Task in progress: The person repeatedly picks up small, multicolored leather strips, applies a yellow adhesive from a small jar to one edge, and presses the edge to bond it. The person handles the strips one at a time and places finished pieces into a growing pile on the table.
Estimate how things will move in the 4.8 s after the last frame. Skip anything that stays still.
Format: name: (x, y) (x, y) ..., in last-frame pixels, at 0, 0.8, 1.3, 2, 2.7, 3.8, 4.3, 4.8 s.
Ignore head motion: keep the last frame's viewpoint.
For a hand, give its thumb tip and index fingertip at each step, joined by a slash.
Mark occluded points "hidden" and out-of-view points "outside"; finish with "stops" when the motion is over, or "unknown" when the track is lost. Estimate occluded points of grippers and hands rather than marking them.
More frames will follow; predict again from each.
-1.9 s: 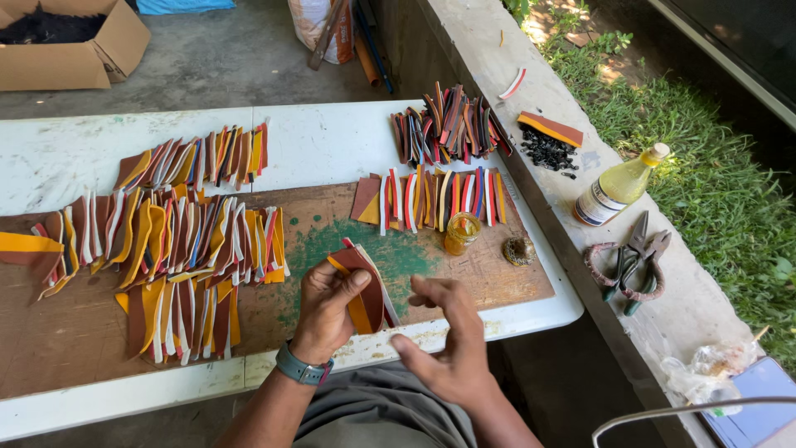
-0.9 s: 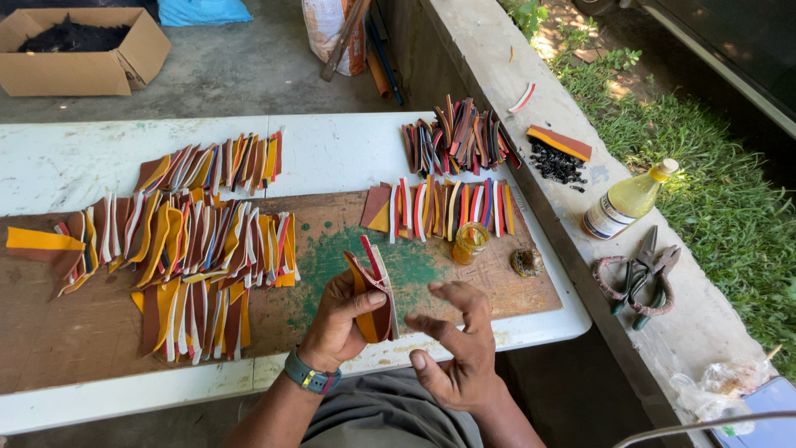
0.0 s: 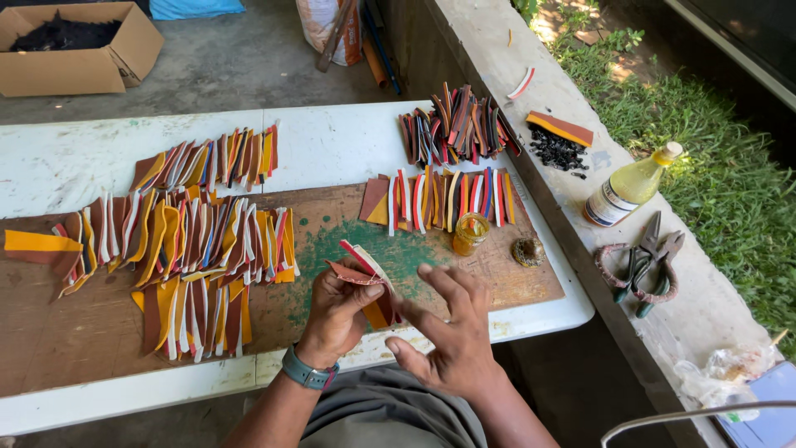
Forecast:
right hand: (386, 343)/(395, 295) (480, 251)/(481, 231) (461, 262)/(472, 239) (413, 360)/(408, 308) (403, 313)/(428, 267) (410, 299)/(431, 263) (415, 320)/(419, 274) (476, 252)/(477, 226)

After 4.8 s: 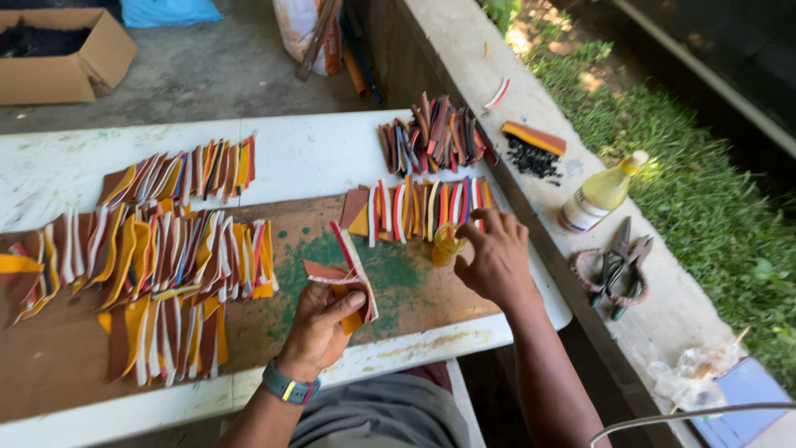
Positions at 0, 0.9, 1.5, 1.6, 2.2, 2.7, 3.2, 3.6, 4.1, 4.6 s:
brown and yellow leather piece with red-white strip: (348, 280) (362, 275) (360, 278) (365, 279) (355, 281) (349, 290) (364, 298) (353, 282) (341, 327) (340, 322)
left hand: (360, 297)/(361, 286) (369, 290)/(371, 277) (372, 296)/(370, 281) (375, 298)/(373, 282) (365, 297)/(361, 279) (355, 309)/(358, 285) (370, 321)/(375, 306) (364, 293)/(364, 281) (347, 320)/(339, 309) (341, 313)/(341, 303)
right hand: (459, 258)/(460, 231) (449, 267)/(447, 242) (444, 328)/(428, 285) (428, 350)/(407, 293) (402, 379)/(390, 337) (399, 363)/(390, 317) (405, 350)/(404, 297) (438, 343)/(433, 305) (444, 306)/(439, 271) (400, 323)/(413, 272)

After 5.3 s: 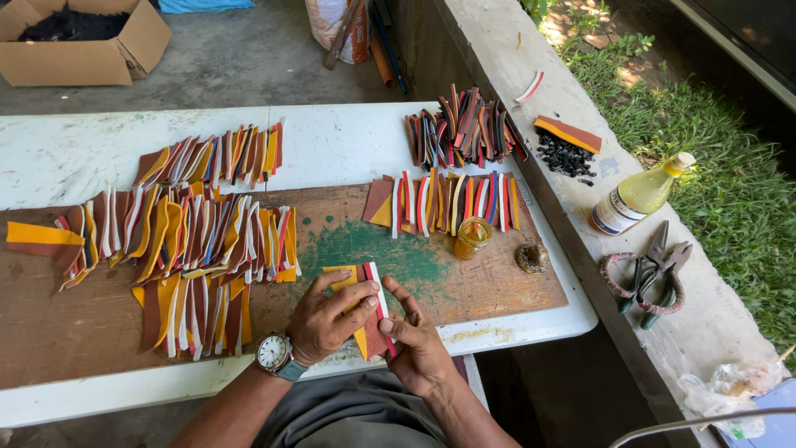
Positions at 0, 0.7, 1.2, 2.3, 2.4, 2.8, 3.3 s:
brown and yellow leather piece with red-white strip: (364, 311) (378, 295) (361, 278) (370, 213) stops
left hand: (365, 311)/(375, 300) (357, 278)/(377, 269) (369, 265)/(363, 253) (356, 199)/(339, 157) (319, 210)/(307, 176) (130, 315)/(125, 310) (178, 310)/(171, 308)
right hand: (385, 323)/(386, 284) (397, 312)/(424, 262) (404, 302)/(451, 256) (420, 310)/(440, 271) (419, 310)/(437, 272) (404, 310)/(420, 272) (405, 311)/(421, 273)

